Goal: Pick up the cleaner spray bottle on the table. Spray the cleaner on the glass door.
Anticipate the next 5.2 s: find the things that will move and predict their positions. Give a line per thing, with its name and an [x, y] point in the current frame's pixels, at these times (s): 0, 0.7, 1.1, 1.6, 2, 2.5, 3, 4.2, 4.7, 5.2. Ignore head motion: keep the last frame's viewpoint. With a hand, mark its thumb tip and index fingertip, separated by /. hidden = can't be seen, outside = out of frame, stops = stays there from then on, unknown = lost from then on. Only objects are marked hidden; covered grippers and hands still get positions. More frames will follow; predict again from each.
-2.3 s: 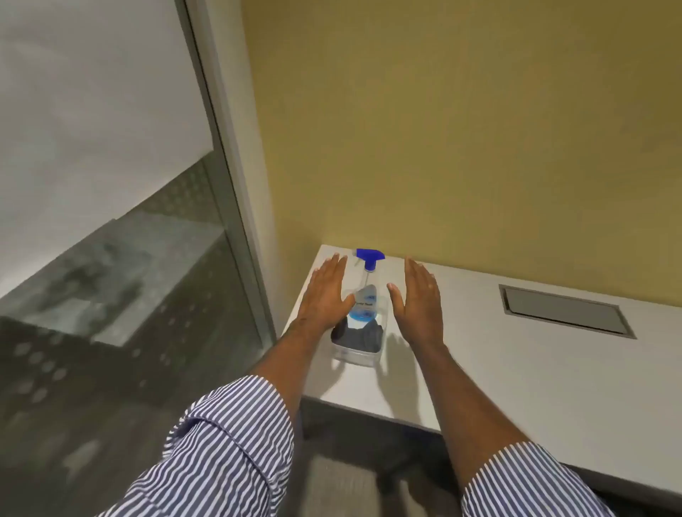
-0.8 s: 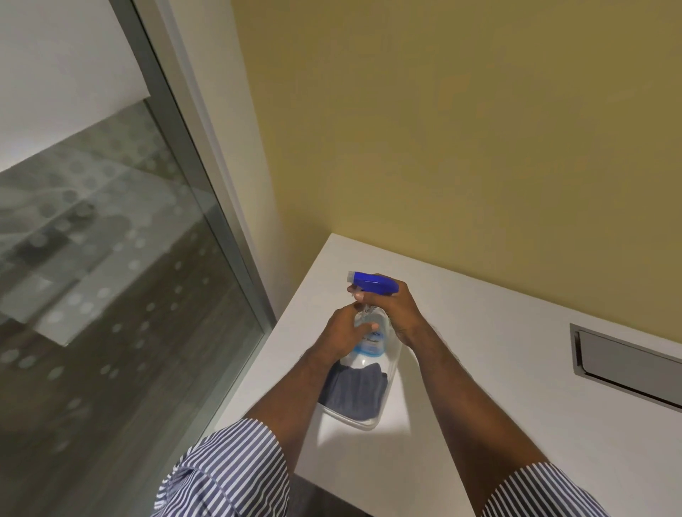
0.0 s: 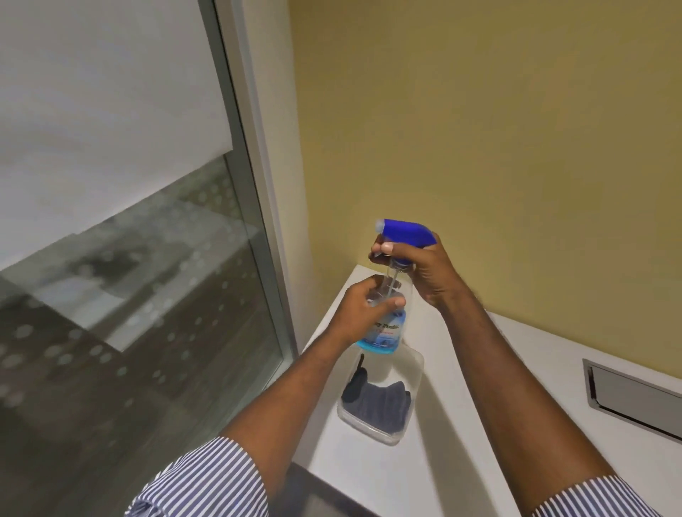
clear spray bottle with blue trigger head: [390, 293] [127, 419] outside hidden hidden hidden hidden hidden hidden hidden
left hand: [404, 295]/[397, 287] [156, 422]/[176, 372] outside unknown
right hand: [379, 248]/[378, 236] outside unknown

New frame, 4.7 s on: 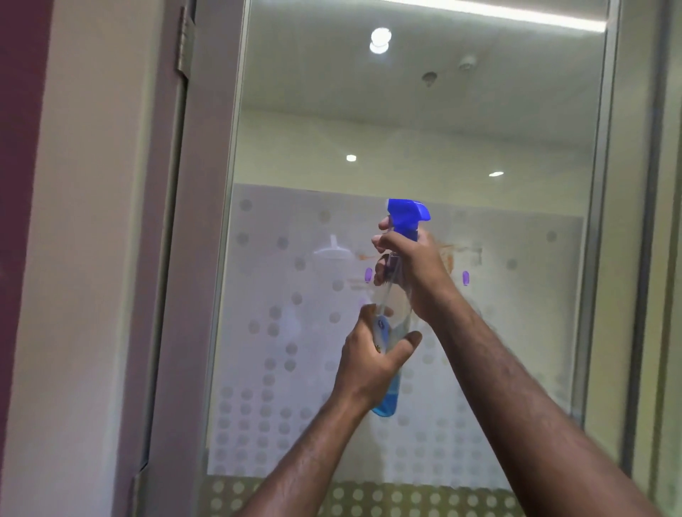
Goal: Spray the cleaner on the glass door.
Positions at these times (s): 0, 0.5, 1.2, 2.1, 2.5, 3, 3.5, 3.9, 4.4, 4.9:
clear spray bottle with blue trigger head: [394, 309] [385, 312] [368, 286] [453, 268] [522, 301] [478, 312] [439, 356] [441, 391] [559, 455] outside
left hand: [418, 331]/[392, 310] [412, 331]/[386, 311] [396, 297]/[372, 289] [479, 281]/[456, 275] [542, 318]/[520, 310] [507, 329]/[476, 317] [467, 375]/[441, 360] [472, 417]/[441, 388] [586, 486]/[559, 451] outside
right hand: [376, 241]/[379, 230] [371, 246]/[371, 238] [368, 211]/[370, 223] [462, 194]/[464, 205] [528, 228]/[531, 235] [467, 236]/[467, 256] [429, 285]/[432, 298] [427, 315]/[429, 331] [535, 372]/[531, 367] outside

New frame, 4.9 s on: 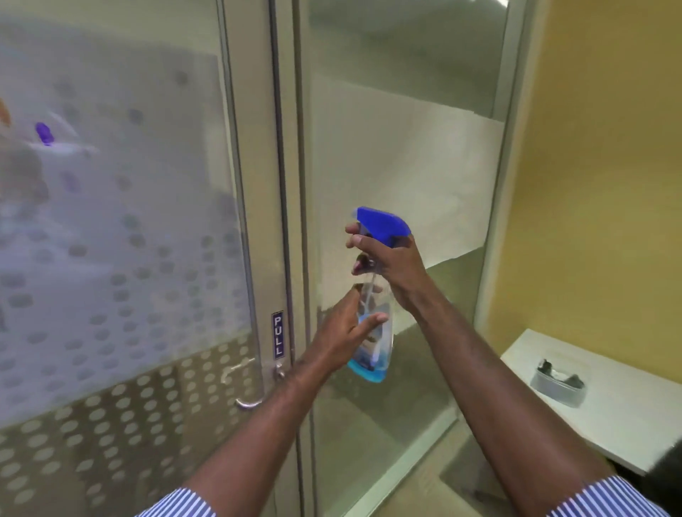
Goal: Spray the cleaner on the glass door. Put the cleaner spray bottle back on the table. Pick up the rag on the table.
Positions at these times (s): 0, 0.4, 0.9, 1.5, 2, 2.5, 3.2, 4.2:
clear spray bottle with blue trigger head: [375, 298] [512, 305] [577, 299] [620, 310] [647, 338] [638, 366] [635, 374] [632, 372]
left hand: [390, 305]/[377, 291] [531, 315]/[513, 303] [588, 306]/[579, 297] [626, 317]/[621, 311] [654, 343]/[645, 342] [644, 373]/[634, 368] [640, 384]/[631, 376] [569, 359]/[573, 352]
right hand: [354, 240]/[351, 228] [499, 257]/[497, 247] [568, 256]/[570, 250] [620, 277]/[623, 273] [647, 315]/[647, 309] [640, 344]/[637, 338] [638, 351]/[637, 345] [605, 366]/[598, 363]

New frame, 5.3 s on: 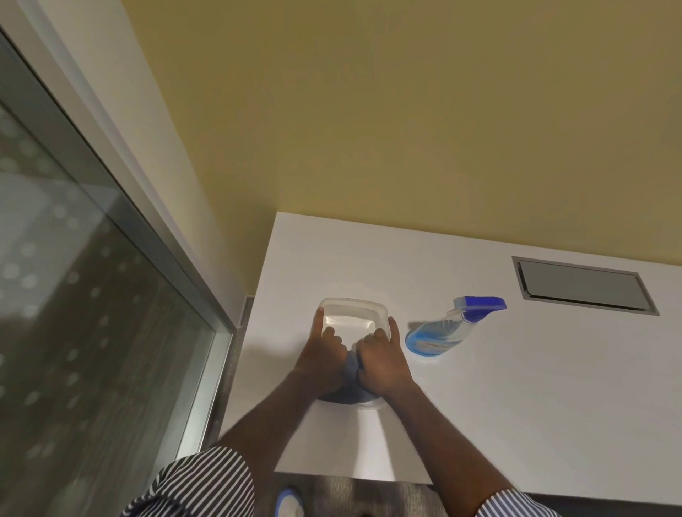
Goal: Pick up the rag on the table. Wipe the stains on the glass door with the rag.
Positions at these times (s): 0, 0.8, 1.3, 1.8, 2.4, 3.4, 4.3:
dark gray rag: [352, 378] [355, 349] [362, 352] [372, 346] [335, 513] hidden hidden
left hand: [346, 367]/[330, 369] [361, 344]/[347, 342] [359, 343]/[356, 334] [373, 342]/[370, 331] [307, 494]/[307, 457] unknown
right hand: [355, 358]/[362, 356] [361, 348]/[364, 343] [375, 351]/[379, 343] [396, 346]/[400, 338] [349, 463]/[348, 474] unknown

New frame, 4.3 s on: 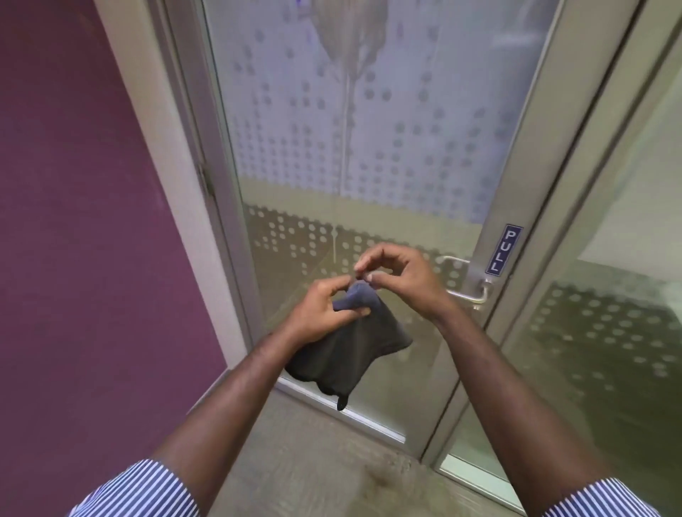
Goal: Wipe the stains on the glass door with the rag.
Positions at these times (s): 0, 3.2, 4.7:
dark gray rag: [347, 346] [321, 184] [291, 123]
left hand: [366, 309]/[362, 294] [284, 166]/[278, 138] [248, 83]/[245, 57]
right hand: [369, 279]/[361, 271] [314, 170]/[337, 169] [265, 123]/[266, 101]

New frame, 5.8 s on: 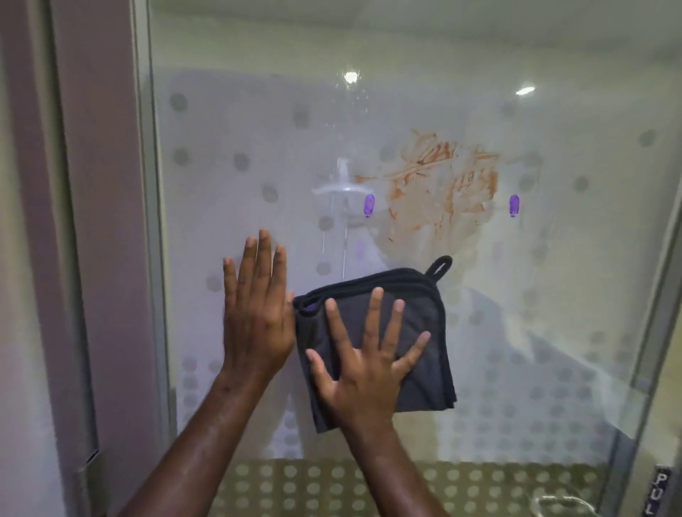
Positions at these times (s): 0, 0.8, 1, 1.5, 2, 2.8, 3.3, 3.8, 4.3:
dark gray rag: [375, 346] [388, 324] [485, 332] [444, 276] [347, 287] [371, 196] [499, 250] [383, 217] [370, 165]
left hand: [283, 286]/[272, 243] [274, 261]/[262, 214] [273, 261]/[262, 216] [271, 262]/[261, 216] [253, 262]/[252, 210] [314, 215]/[268, 149] [315, 213]/[270, 152] stops
right hand: [313, 342]/[337, 299] [345, 311]/[356, 265] [458, 307]/[485, 271] [411, 254]/[434, 208] [285, 285]/[291, 235] [329, 189]/[323, 136] [463, 222]/[483, 181] [325, 234]/[331, 172] [305, 181]/[293, 128]

